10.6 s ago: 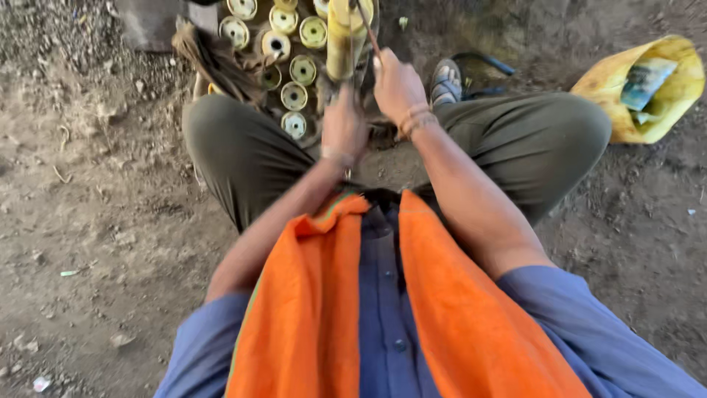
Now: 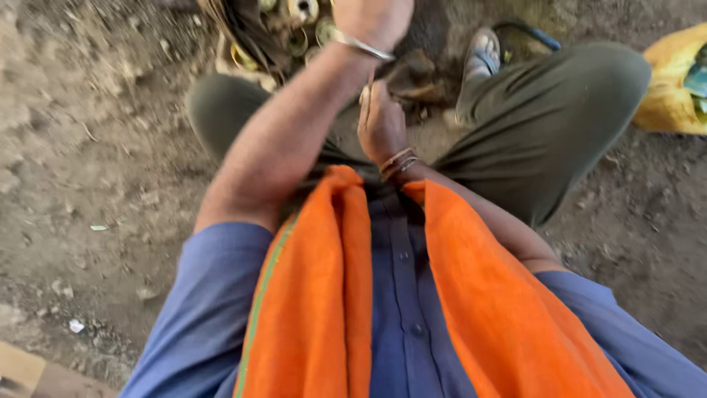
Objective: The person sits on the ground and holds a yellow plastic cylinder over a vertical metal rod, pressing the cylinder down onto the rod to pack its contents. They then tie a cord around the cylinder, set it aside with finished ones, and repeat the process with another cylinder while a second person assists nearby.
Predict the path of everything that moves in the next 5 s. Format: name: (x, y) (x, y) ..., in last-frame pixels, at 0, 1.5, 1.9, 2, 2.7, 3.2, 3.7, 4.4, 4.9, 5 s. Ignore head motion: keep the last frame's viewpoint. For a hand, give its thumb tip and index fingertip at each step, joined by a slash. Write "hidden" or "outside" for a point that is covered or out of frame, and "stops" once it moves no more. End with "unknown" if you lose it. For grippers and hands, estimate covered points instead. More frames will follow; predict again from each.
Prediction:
abrasive strip with green backing: (371, 75) hidden hidden (381, 41) (366, 46) (416, 17) outside outside (390, 95) (381, 113)
left hand: outside (441, 22)/(428, 15) (394, 34)/(375, 23) (380, 98)/(374, 82) (369, 111)/(363, 114) outside (350, 69)/(349, 68) (373, 27)/(373, 16) (367, 130)/(365, 127) (368, 117)/(365, 116)
right hand: (353, 78)/(359, 79) (388, 95)/(385, 95) (377, 51)/(380, 51) outside (394, 18)/(399, 32) (435, 94)/(444, 111) (416, 14)/(423, 33) outside outside outside

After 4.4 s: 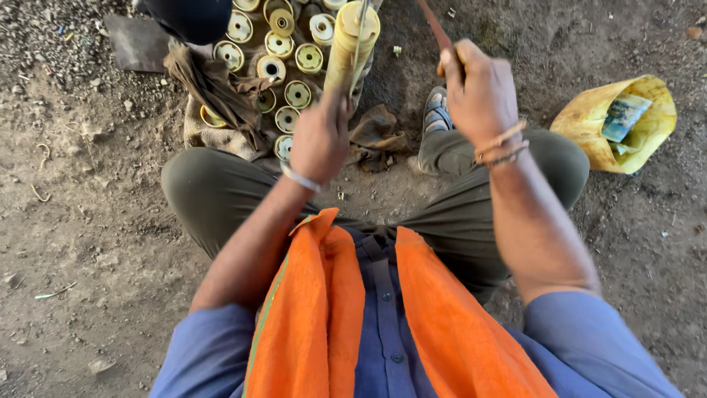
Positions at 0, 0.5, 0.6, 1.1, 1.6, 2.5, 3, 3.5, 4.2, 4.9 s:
abrasive strip with green backing: (431, 22) (361, 154) (352, 171) (361, 146) stops
yellow plastic cylinder on a metal rod: (351, 46) (351, 46) (351, 46) (345, 27) (340, 31) (343, 37) (342, 43) (352, 46) stops
left hand: (343, 108)/(342, 97) (340, 187)/(338, 184) (340, 175)/(337, 172) (360, 53)/(333, 12) (357, 55)/(339, 12) (359, 62)/(346, 22) (359, 69)/(340, 30) (362, 63)/(348, 32) (374, 67)/(351, 19) (368, 68)/(341, 20)
right hand: (444, 50)/(447, 69) (372, 61)/(385, 24) (359, 61)/(368, 1) (330, 63)/(351, 2) (321, 59)/(336, 8) (327, 63)/(338, 11) (320, 65)/(339, 15) (327, 62)/(355, 17) (410, 41)/outside outside

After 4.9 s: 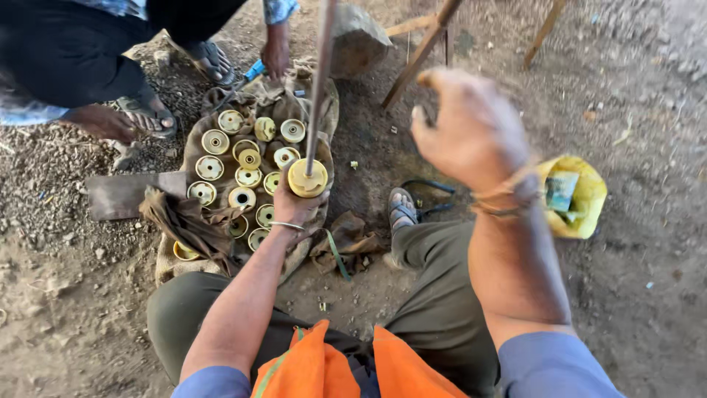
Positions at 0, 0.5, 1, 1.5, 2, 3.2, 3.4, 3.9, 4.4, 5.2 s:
yellow plastic cylinder on a metal rod: (308, 178) (297, 187) (298, 185) (308, 179) (310, 177) (316, 183) (318, 184) (311, 183) (310, 182) (302, 180)
left hand: (328, 195)/(299, 162) (318, 202)/(289, 174) (321, 200)/(297, 176) (330, 196)/(303, 165) (330, 194)/(306, 165) (332, 199)/(304, 168) (329, 197)/(302, 167) (331, 194)/(305, 163) (327, 196)/(300, 169) (322, 195)/(297, 171)

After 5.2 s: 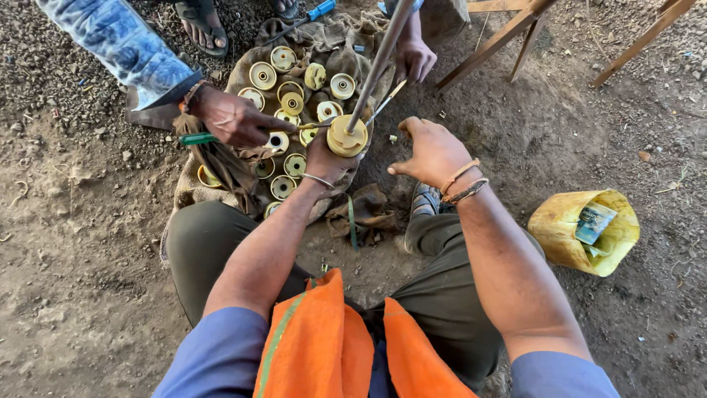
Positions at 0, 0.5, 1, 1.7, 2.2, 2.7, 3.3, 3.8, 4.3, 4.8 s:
left hand: (363, 157)/(344, 125) (365, 157)/(345, 122) (371, 163)/(352, 126) (365, 149)/(346, 118) (369, 162)/(353, 119) (370, 170)/(358, 123) (365, 174)/(361, 124) (366, 161)/(355, 126) (362, 162)/(354, 130) (360, 159)/(349, 130)
right hand: (390, 172)/(404, 130) (386, 183)/(398, 135) (385, 182)/(399, 132) (348, 169)/(365, 113) (341, 156)/(358, 124) (345, 157)/(360, 125) (343, 162)/(358, 128) (336, 167)/(364, 129) (333, 155)/(363, 122) (333, 150)/(372, 117)

